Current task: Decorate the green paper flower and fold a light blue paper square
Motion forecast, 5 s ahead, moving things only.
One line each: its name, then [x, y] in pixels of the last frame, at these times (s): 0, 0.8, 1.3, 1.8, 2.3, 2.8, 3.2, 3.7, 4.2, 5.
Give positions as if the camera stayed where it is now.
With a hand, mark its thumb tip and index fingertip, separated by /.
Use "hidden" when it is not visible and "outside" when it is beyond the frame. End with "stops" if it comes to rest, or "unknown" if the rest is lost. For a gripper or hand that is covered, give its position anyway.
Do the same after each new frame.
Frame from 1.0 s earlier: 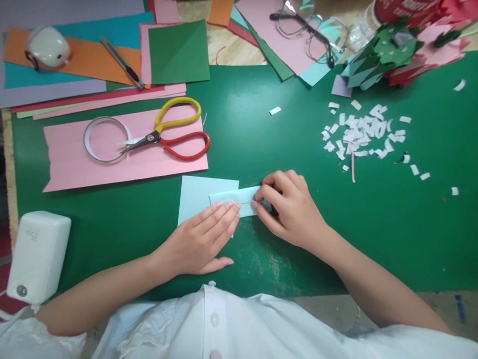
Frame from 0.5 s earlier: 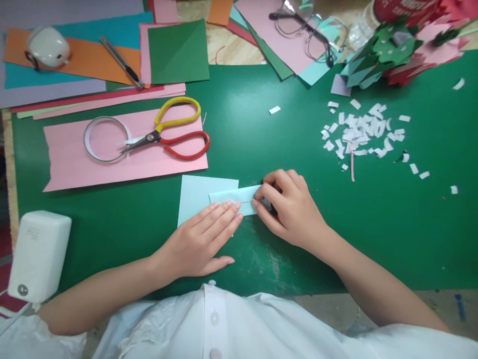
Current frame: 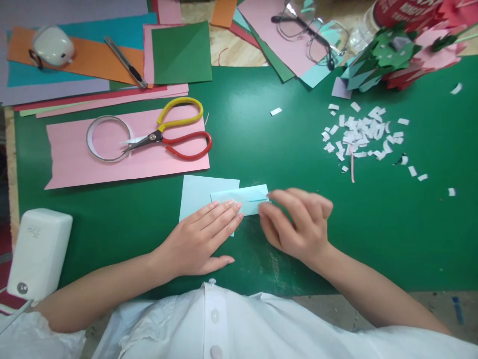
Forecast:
folded light blue paper: [240, 201] [240, 202] [241, 202] [240, 203] [240, 203] [243, 205] [246, 205] [239, 185] [225, 202] [236, 200]
left hand: [235, 257]/[243, 215] [228, 248]/[241, 216] [206, 234]/[219, 221] [206, 228]/[213, 222] [206, 230]/[214, 222] [206, 225]/[213, 221] [206, 223]/[216, 219] [206, 225]/[224, 211] [207, 231]/[225, 201] [217, 237]/[229, 208]
right hand: [261, 203]/[264, 202] [253, 223]/[249, 215] [268, 221]/[266, 216] [272, 218]/[270, 215] [245, 208]/[248, 185] [249, 208]/[245, 197] [258, 206]/[252, 208] [259, 205]/[246, 193] [248, 222]/[233, 217] [245, 226]/[238, 222]

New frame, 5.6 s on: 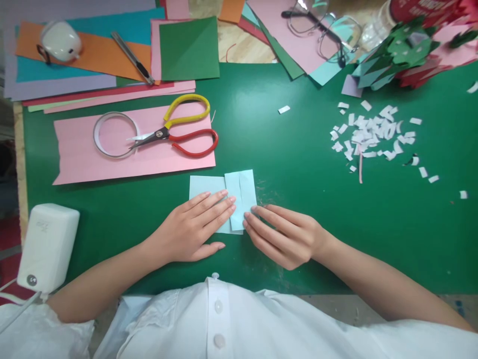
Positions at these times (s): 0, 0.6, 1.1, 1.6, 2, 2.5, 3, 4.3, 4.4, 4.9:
left hand: [224, 241]/[235, 208] [226, 249]/[241, 213] [216, 245]/[230, 224] [214, 236]/[225, 225] [214, 237]/[225, 224] [216, 245]/[225, 224] [221, 250]/[227, 224] [224, 258]/[238, 218] [224, 261]/[238, 219] [233, 253]/[243, 220]
right hand: [251, 234]/[248, 226] [254, 238]/[248, 231] [249, 223]/[248, 226] [242, 208]/[243, 211] [241, 205]/[244, 210] [242, 205]/[244, 209] [241, 205]/[249, 208] [244, 207]/[254, 195] [247, 206]/[255, 195] [253, 205]/[255, 195]

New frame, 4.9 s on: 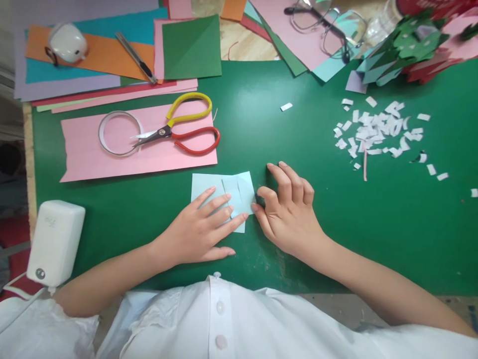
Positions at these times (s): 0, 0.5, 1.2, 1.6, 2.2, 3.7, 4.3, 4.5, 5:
folded light blue paper: [239, 194] [239, 194] [239, 195] [239, 195] [239, 198] [239, 194] [239, 194] [241, 197] [250, 202]
left hand: [235, 250]/[245, 217] [225, 237]/[230, 222] [221, 231]/[232, 221] [218, 222]/[233, 219] [218, 225]/[231, 219] [218, 233]/[234, 218] [218, 233]/[232, 218] [217, 233]/[230, 218] [214, 223]/[232, 212]
right hand: [256, 202]/[258, 193] [256, 202]/[258, 194] [258, 204]/[257, 194] [246, 210]/[250, 199] [249, 214]/[247, 215] [250, 198]/[258, 181] [246, 195]/[250, 169] [247, 194]/[254, 176] [264, 191]/[268, 194]

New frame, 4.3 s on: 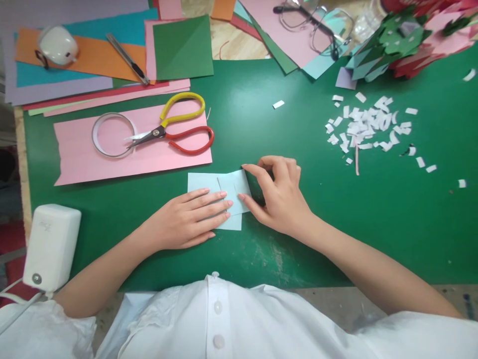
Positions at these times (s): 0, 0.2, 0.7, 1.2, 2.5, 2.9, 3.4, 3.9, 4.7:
folded light blue paper: [235, 192] [237, 195] [245, 200] [234, 199] [235, 203] [234, 204] [233, 200] stops
flat light blue paper square: [214, 201] [214, 201] [214, 197] [220, 203] [222, 202] stops
left hand: [215, 231]/[229, 216] [214, 232]/[226, 217] [211, 222]/[228, 210] [205, 213]/[218, 201] [218, 231]/[229, 205] [213, 249]/[229, 213] [211, 247]/[222, 218] [209, 241]/[222, 215] [213, 238]/[226, 217]
right hand: [242, 193]/[244, 167] [243, 192]/[248, 174] [258, 188]/[262, 191] [250, 209]/[249, 205] [248, 232]/[240, 224] [248, 220]/[241, 221] [236, 205]/[237, 207] [232, 199]/[235, 199] [233, 197]/[235, 197]

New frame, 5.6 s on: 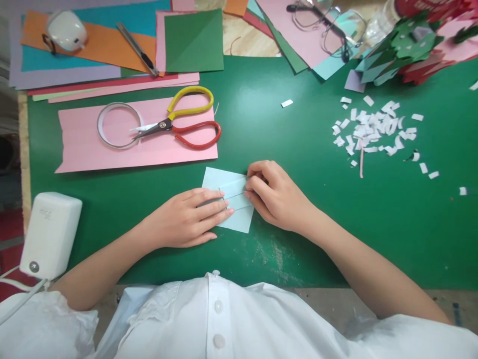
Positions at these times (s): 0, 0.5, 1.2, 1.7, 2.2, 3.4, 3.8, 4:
left hand: [217, 234]/[231, 212] [223, 235]/[236, 210] [222, 230]/[239, 208] [218, 231]/[227, 213] [219, 227]/[226, 213] [215, 218]/[229, 206] stops
right hand: [248, 189]/[249, 192] [247, 188]/[246, 190] [247, 197]/[250, 180] [254, 195]/[253, 181] [253, 189]/[254, 176] [253, 189]/[252, 186] [240, 202]/[255, 191] [240, 203]/[252, 191]

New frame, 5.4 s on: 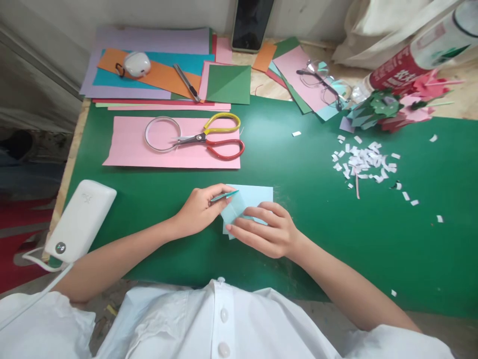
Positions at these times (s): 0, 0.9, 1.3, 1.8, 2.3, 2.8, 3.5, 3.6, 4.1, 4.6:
folded light blue paper: [235, 207] [241, 207] [242, 207] [245, 210] [246, 210] [246, 211] [247, 200] [246, 200] [248, 199] [246, 195]
left hand: [231, 198]/[237, 196] [242, 210]/[240, 215] [241, 215]/[239, 218] [238, 220]/[244, 224] [241, 222]/[243, 223] [238, 221]/[240, 226] [238, 214]/[233, 225] [238, 212]/[234, 222] stops
right hand: [235, 225]/[233, 227] [250, 213]/[252, 217] [252, 212]/[255, 218] [249, 204]/[258, 212] [247, 204]/[257, 212] [245, 206]/[244, 211] [240, 215]/[251, 195] [237, 219]/[246, 206] [243, 205]/[244, 209] [255, 198]/[258, 214]

